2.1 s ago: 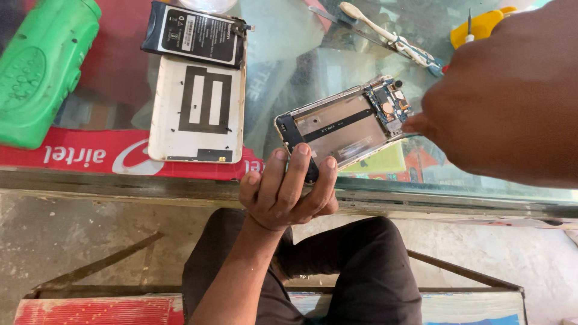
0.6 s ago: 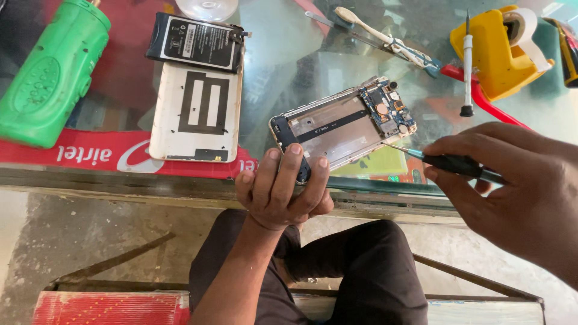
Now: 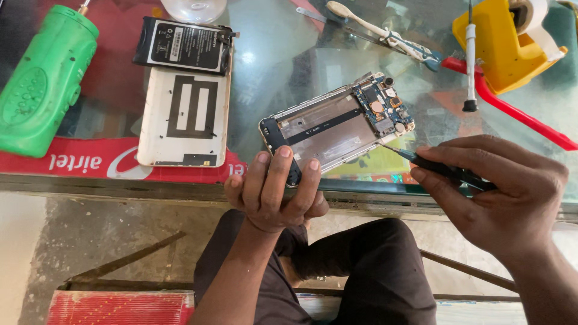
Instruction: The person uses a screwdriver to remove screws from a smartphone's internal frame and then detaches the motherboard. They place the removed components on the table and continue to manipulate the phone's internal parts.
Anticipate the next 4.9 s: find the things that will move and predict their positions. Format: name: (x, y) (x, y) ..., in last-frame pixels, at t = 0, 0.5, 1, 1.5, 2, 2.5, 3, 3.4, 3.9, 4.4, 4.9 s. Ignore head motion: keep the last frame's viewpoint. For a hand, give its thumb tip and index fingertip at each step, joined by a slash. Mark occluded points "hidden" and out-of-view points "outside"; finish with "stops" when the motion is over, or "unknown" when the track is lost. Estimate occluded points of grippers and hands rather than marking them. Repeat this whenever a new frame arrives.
opened smartphone with blue motherboard: (332, 125) (337, 128) (334, 127) (336, 127) (335, 130) (333, 133) (336, 129) (324, 127) stops
black and teal screwdriver: (441, 168) (448, 173) (440, 171) (444, 169) (285, 129) (331, 116) (495, 109) (471, 111) (460, 119) (415, 169) (418, 167)
left hand: (315, 197)/(317, 162) (320, 204)/(321, 165) (317, 201)/(319, 164) (316, 197)/(320, 163) (336, 201)/(341, 169) (345, 203)/(346, 162) (320, 193)/(323, 162) (331, 184)/(318, 164) (317, 172)/(320, 161) (314, 174)/(283, 122) (315, 174)/(282, 109)
right hand: (417, 169)/(427, 148) (424, 174)/(438, 152) (417, 170)/(427, 149) (415, 164)/(430, 144) (279, 135)/(268, 95) (327, 127)/(338, 86) (491, 128)/(523, 113) (468, 128)/(491, 114) (455, 139)/(478, 124) (408, 178)/(419, 164) (408, 171)/(423, 157)

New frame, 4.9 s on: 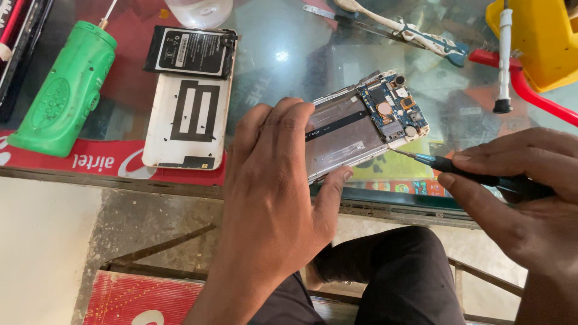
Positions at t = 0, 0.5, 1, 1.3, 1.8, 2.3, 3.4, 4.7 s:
opened smartphone with blue motherboard: (345, 123) (348, 123) (351, 123) (353, 122) (354, 122) (355, 120) (367, 123) (368, 122)
black and teal screwdriver: (458, 169) (465, 167) (467, 166) (468, 167) (469, 168) (468, 168) (499, 160) (503, 159)
left hand: (339, 174)/(305, 106) (344, 172)/(311, 113) (349, 172)/(316, 113) (351, 173)/(321, 116) (355, 177)/(332, 122) (355, 177)/(335, 124) (372, 175)/(344, 122) (370, 176)/(346, 122)
right hand: (446, 173)/(464, 158) (449, 176)/(471, 158) (455, 193)/(456, 180) (457, 181)/(477, 165) (456, 173)/(482, 172) (455, 171)/(480, 171) (479, 165)/(500, 157) (492, 169)/(521, 163)

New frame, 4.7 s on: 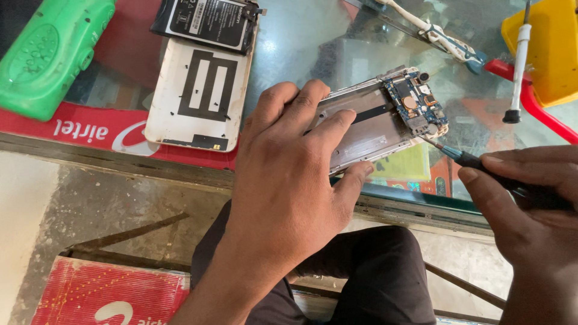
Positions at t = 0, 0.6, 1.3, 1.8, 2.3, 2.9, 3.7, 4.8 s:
black and teal screwdriver: (483, 167) (479, 167) (465, 171) (459, 175) (489, 163) (479, 174) (480, 172) (479, 169)
left hand: (363, 172)/(345, 114) (363, 171)/(346, 117) (346, 171)/(336, 119) (345, 174)/(329, 120) stops
right hand: (472, 175)/(498, 171) (465, 174)/(488, 176) (451, 163)/(474, 155) (436, 172)/(460, 158) (466, 158)/(494, 154) (458, 163)/(481, 155) (462, 160)/(486, 154) (458, 159)/(483, 151)

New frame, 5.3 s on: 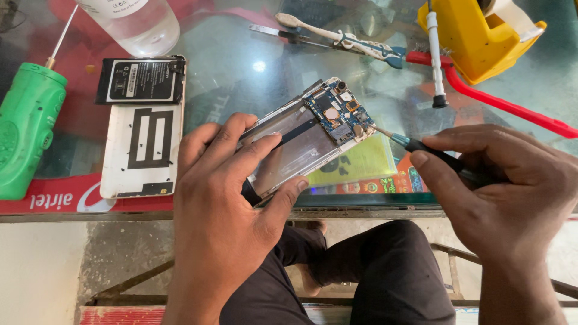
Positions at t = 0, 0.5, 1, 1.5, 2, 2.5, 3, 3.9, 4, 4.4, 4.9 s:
opened smartphone with blue motherboard: (303, 134) (303, 134) (303, 134) (302, 134) (303, 134) (305, 132) (307, 129) (312, 145) (318, 144) (323, 146) (335, 140)
black and teal screwdriver: (435, 155) (434, 154) (447, 140) (430, 157) (422, 155) (419, 152) (414, 149) (436, 133) (435, 134) (445, 134) (440, 199)
left hand: (298, 184)/(273, 138) (299, 184)/(272, 137) (296, 184)/(270, 138) (295, 183)/(268, 134) (301, 184)/(266, 133) (300, 182)/(272, 132) (303, 178)/(277, 130) (336, 241)/(291, 176) (352, 254)/(316, 188) (296, 169)/(252, 98) (317, 150)/(271, 88)
right hand: (419, 148)/(434, 133) (416, 142)/(434, 130) (443, 139)/(456, 128) (419, 153)/(430, 139) (403, 151)/(420, 133) (399, 143)/(418, 137) (396, 141)/(412, 130) (426, 133)/(440, 133) (428, 137)/(440, 133) (429, 141)/(448, 133) (398, 204)/(446, 201)

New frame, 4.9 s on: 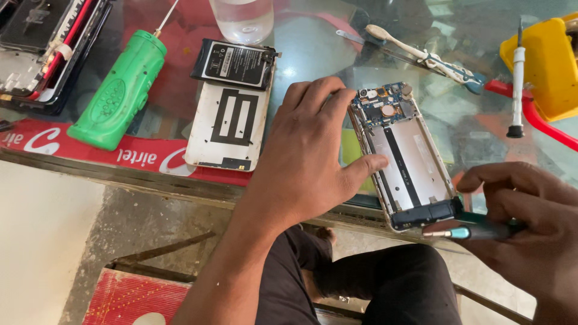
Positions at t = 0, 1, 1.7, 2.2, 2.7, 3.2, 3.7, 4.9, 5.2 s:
opened smartphone with blue motherboard: (403, 155) (406, 145) (413, 141) (411, 141) (409, 139) (409, 142) (412, 147) (411, 144) (419, 148)
black and teal screwdriver: (488, 232) (521, 213) (469, 198) (479, 201) (481, 202) (481, 201) (495, 207) (500, 209) (519, 200)
left hand: (381, 161)/(348, 95) (340, 126)/(333, 99) (341, 124)/(334, 100) (348, 136)/(337, 112) (348, 134)/(333, 110) (343, 135)/(335, 114) (338, 125)/(337, 119) (334, 117)/(332, 116) (344, 118)/(341, 118)
right hand: (440, 229)/(494, 235) (468, 196)/(509, 222) (428, 207)/(479, 208) (439, 205)/(491, 220) (434, 205)/(503, 224) (436, 205)/(506, 232) (442, 207)/(501, 224) (444, 206)/(499, 227) (461, 202)/(498, 216)

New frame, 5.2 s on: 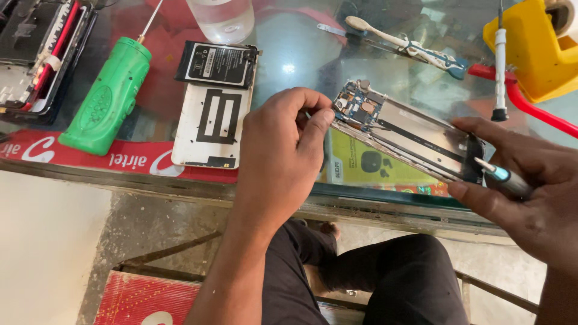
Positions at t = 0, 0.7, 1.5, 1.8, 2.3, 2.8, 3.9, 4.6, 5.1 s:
black and teal screwdriver: (511, 183) (538, 179) (483, 216) (453, 236) (440, 230) (431, 232) (439, 227) (444, 239) (432, 235)
left hand: (328, 110)/(326, 110) (344, 151)/(346, 113) (343, 177)/(355, 142) (341, 186)/(352, 153) (343, 187)/(351, 148) (342, 184)/(348, 146) (345, 176)/(346, 142) (345, 174)/(346, 142) (344, 171)/(347, 142)
right hand: (454, 188)/(490, 200) (482, 171)/(508, 195) (452, 208)/(463, 200) (420, 212)/(428, 196) (413, 229)/(437, 212) (414, 224)/(428, 216) (412, 189)/(407, 177) (446, 223)/(428, 215) (421, 219)/(407, 204)

